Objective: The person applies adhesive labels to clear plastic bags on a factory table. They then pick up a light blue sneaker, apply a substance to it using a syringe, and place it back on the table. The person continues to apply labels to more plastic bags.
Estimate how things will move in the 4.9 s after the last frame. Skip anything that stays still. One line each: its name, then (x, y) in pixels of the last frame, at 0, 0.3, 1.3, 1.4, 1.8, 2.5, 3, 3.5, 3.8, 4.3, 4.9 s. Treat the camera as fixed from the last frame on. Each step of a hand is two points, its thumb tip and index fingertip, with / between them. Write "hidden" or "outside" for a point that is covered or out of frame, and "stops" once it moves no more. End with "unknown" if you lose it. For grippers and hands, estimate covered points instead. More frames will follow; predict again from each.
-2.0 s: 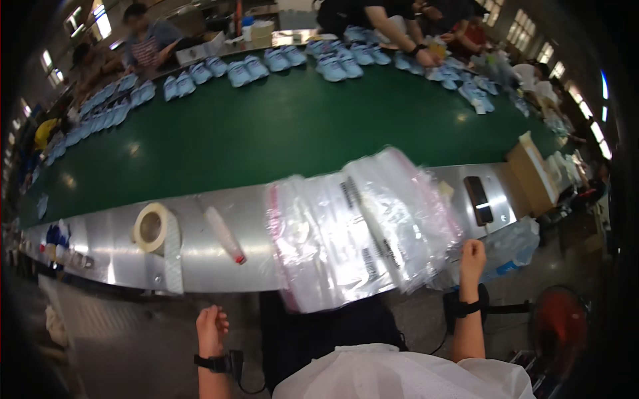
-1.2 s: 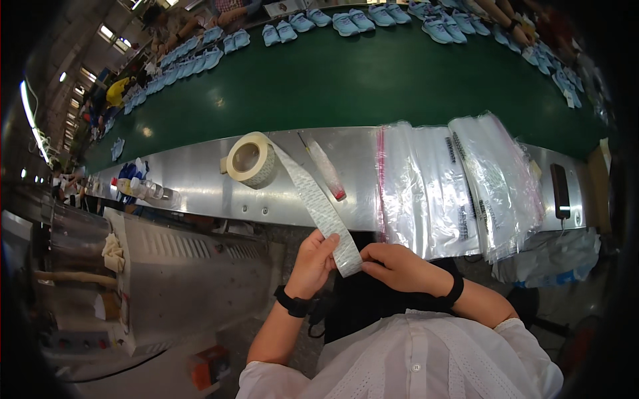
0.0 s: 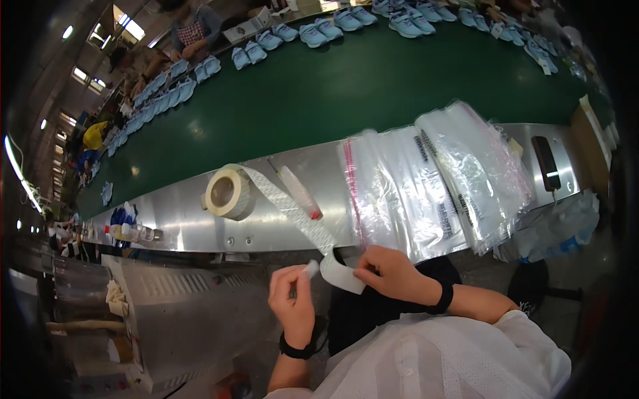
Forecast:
clear plastic bag with pink strip: (399, 196) (401, 197) (390, 193) (389, 193) (386, 195) (400, 183) (399, 195) (475, 175) stops
small white label: (312, 268) (365, 259) (366, 214) (365, 213) (346, 219) (425, 197) hidden hidden hidden hidden hidden
left hand: (304, 274)/(305, 271) (357, 255)/(363, 239) (354, 212)/(374, 202) (354, 211)/(374, 201) (334, 218)/(342, 209) (417, 189)/(422, 190) (343, 213)/(371, 215) (318, 268)/(331, 265) (327, 268)/(336, 262) (329, 280)/(323, 267) (329, 270)/(332, 266)
right hand: (357, 273)/(364, 271) (395, 255)/(397, 256) (392, 208)/(395, 212) (393, 205)/(395, 210) (412, 196)/(410, 200) (438, 195)/(430, 179) (407, 251)/(405, 230) (529, 203)/(525, 206) (421, 245)/(417, 242) (343, 277)/(342, 274) (340, 270)/(341, 266)

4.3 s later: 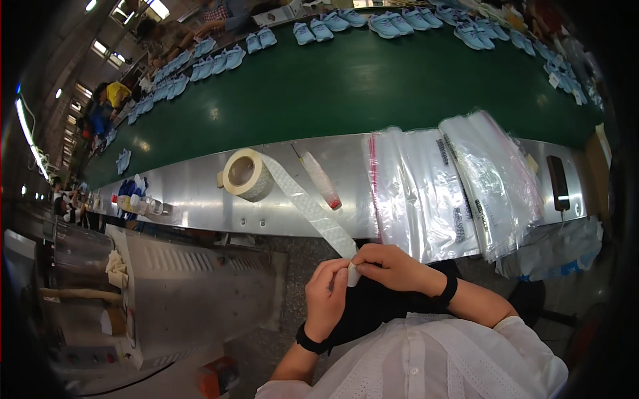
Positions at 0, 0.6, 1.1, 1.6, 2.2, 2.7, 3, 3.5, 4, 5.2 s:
clear plastic bag with pink strip: (419, 197) (419, 197) (419, 197) (415, 190) (410, 194) (410, 191) (410, 190) (404, 193) (410, 187) (489, 187)
small white label: hidden (350, 261) (364, 261) (397, 209) (377, 209) (390, 206) (387, 208) (365, 205) (404, 192) hidden
left hand: (344, 270)/(340, 256) (345, 260)/(349, 256) (344, 254)/(354, 249) (382, 204)/(401, 201) (366, 203)/(389, 200) (377, 201)/(400, 196) (376, 200)/(403, 196) (359, 203)/(383, 198) (398, 184)/(415, 183) (267, 251)/(262, 239)
right hand: (358, 269)/(358, 266) (356, 261)/(357, 257) (385, 262)/(386, 261) (403, 212)/(411, 206) (410, 207)/(413, 211) (417, 201)/(417, 206) (414, 203)/(415, 208) (427, 196)/(422, 203) (441, 197)/(436, 202) (530, 224)/(525, 231)

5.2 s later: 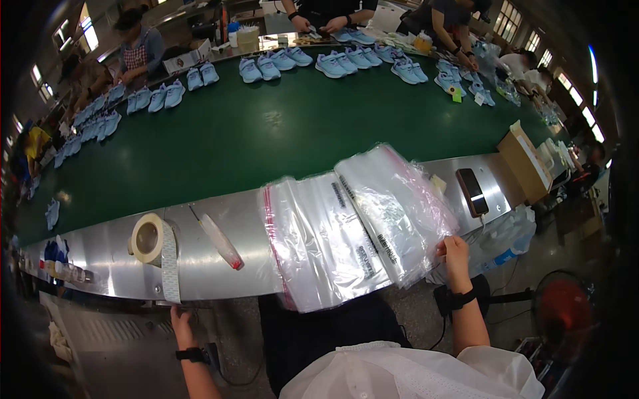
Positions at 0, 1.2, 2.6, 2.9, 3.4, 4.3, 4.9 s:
small white label: hidden hidden (257, 325) (297, 308) (284, 256) (281, 247) (301, 243)
left hand: (189, 313)/(181, 302) (163, 266)/(170, 264) (254, 332)/(253, 327) (280, 307)/(288, 295) (272, 258)/(302, 252) (271, 250)/(310, 246) (280, 241)/(300, 234)
right hand: (447, 237)/(443, 245) (320, 332)/(328, 330) (285, 328)/(290, 325) (317, 321)/(318, 319) (303, 264)/(314, 258) (315, 250)/(318, 252) (323, 249)/(321, 254)

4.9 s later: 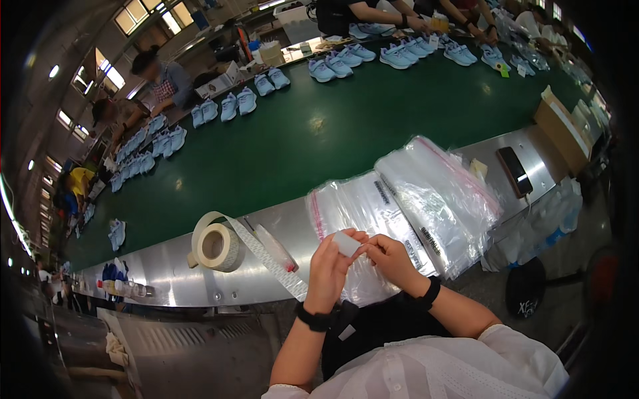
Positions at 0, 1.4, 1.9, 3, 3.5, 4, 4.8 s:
clear plastic bag with pink strip: (364, 234) (438, 201) (441, 198) (447, 200) stops
left hand: (326, 243)/(345, 234) (282, 320)/(294, 318) (311, 311)/(316, 306) (306, 291)/(316, 287) (307, 289)/(315, 285) (310, 290)/(317, 285) (314, 307)/(321, 301)
right hand: (369, 246)/(369, 251) (495, 212)/(491, 215) (493, 218)/(493, 214) unknown

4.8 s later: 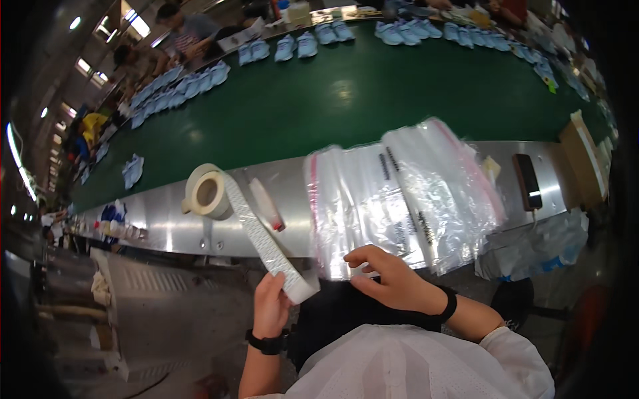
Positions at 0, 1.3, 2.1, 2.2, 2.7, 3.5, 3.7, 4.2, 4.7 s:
small white label: hidden (307, 271) (321, 242) (322, 241) (330, 225) (337, 219) (339, 217) (326, 223) (341, 199)
left hand: (279, 272)/(288, 267) (302, 277)/(301, 273) (340, 287)/(324, 254) (337, 284)/(321, 253) (322, 222)/(332, 217) (337, 220)/(342, 212) (326, 221)/(339, 213) (314, 223)/(333, 214) (331, 192)/(355, 195)
right hand: (359, 274)/(355, 259) (310, 280)/(321, 278) (349, 229)/(355, 221) (349, 229)/(354, 222) (354, 229)/(356, 226) (369, 216)/(370, 220) (344, 224)/(357, 221) (365, 213)/(365, 218) (369, 215)/(368, 219)

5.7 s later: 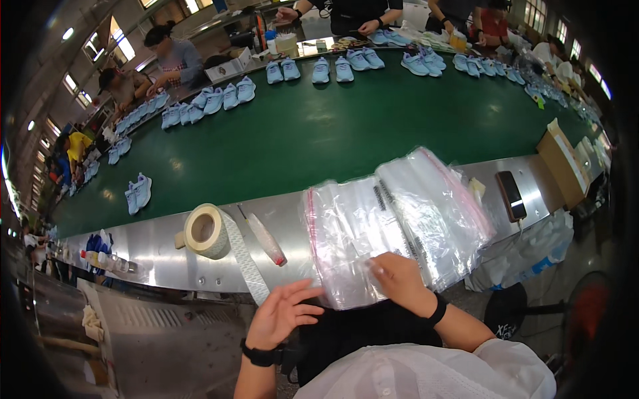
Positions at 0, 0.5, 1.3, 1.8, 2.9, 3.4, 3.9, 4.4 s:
clear plastic bag with pink strip: (355, 242) (431, 215) stops
clear plastic bag with pink strip: hidden (350, 244) (350, 244) (350, 244) (359, 231) (354, 236) (359, 234) (348, 241)
small white label: hidden hidden hidden (298, 317) (354, 256) (340, 259) (353, 259) (348, 230)
left hand: (273, 284)/(304, 281) (246, 309)/(224, 296) (258, 286)/(266, 282) (303, 322)/(297, 312) (335, 259)/(346, 261) (327, 261)/(340, 264) (336, 261)/(346, 263) (336, 233)/(356, 231)
right hand: (378, 269)/(375, 259) (486, 236)/(491, 229) (310, 323)/(309, 321) (305, 315)/(305, 313) (349, 263)/(355, 258) (359, 253)/(361, 259) (359, 253)/(361, 257) (356, 256)/(355, 259)

